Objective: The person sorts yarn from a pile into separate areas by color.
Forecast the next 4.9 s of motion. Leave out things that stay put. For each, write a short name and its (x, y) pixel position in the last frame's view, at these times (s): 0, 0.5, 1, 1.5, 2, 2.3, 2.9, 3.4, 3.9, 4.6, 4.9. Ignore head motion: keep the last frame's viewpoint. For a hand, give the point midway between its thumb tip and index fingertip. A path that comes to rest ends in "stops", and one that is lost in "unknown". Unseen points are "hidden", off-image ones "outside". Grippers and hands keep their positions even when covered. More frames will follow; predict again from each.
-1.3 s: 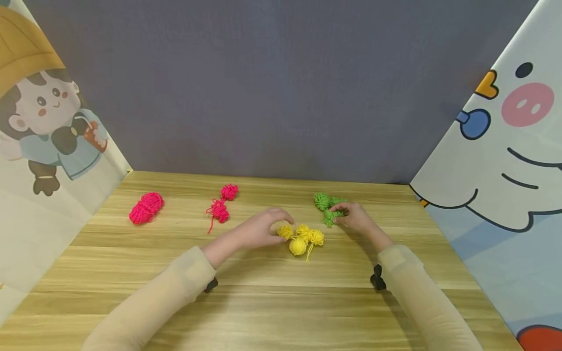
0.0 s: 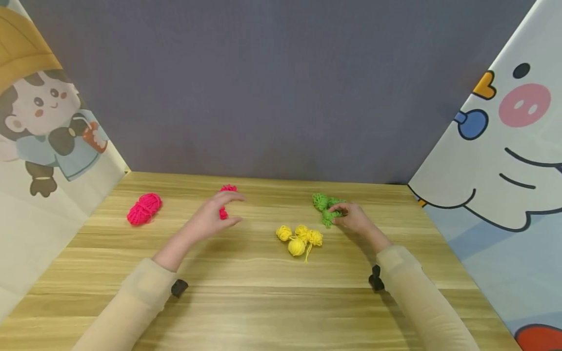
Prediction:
small pink yarn bundle with loose tail: (223, 213) (223, 213) (223, 213) (218, 212) (218, 213) (219, 214) (223, 214) (225, 211) (229, 213) (235, 224) (236, 231)
left hand: (244, 210) (232, 207) (226, 208) (222, 212) (220, 213) (221, 217) (224, 215) (226, 213) (230, 216) (236, 226) (236, 233)

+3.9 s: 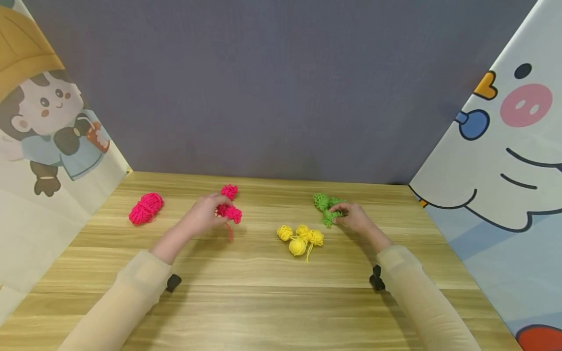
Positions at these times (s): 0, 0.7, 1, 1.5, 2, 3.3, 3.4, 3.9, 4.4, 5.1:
small pink yarn bundle with loose tail: (230, 213) (235, 224) (237, 230) (240, 243) (243, 249) stops
left hand: (231, 215) (236, 225) (237, 232) (241, 246) (244, 253) (235, 224) (234, 221) (226, 206) (221, 194) (227, 190)
right hand: (335, 218) (335, 217) (335, 218) (335, 217) (335, 218) (334, 215) (335, 212) (330, 210) (309, 219) (275, 235)

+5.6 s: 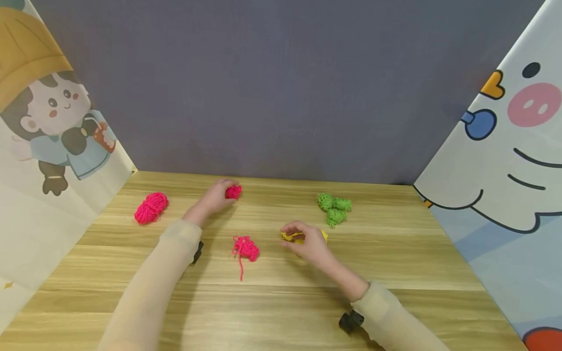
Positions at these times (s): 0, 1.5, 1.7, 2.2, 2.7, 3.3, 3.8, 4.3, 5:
small pink yarn ball: (234, 192) (228, 192) (227, 193) (225, 197) (225, 209) (223, 224) (223, 236) (223, 240) (223, 242)
left hand: (237, 192) (232, 194) (230, 195) (227, 199) (227, 213) (226, 228) (224, 240) (224, 244) (223, 245)
right hand: (284, 239) (298, 251) stops

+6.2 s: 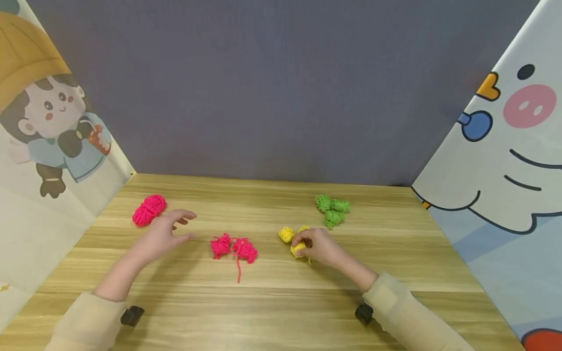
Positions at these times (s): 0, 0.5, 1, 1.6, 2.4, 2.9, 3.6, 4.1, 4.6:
large pink yarn skein: (149, 211) (149, 211) (149, 211) (150, 210) (152, 210) (166, 207) (190, 206) (204, 214) (217, 235)
left hand: (194, 227) (164, 210) (148, 204) (149, 207) (151, 209) (164, 206) (187, 206) (201, 215) (214, 237)

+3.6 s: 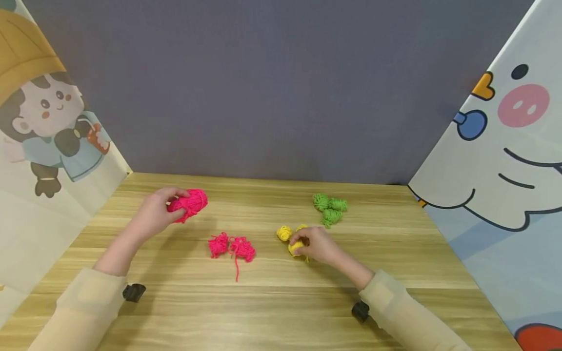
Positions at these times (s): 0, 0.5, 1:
large pink yarn skein: (188, 205) (202, 211) (215, 233)
left hand: (185, 205) (199, 213) (212, 235)

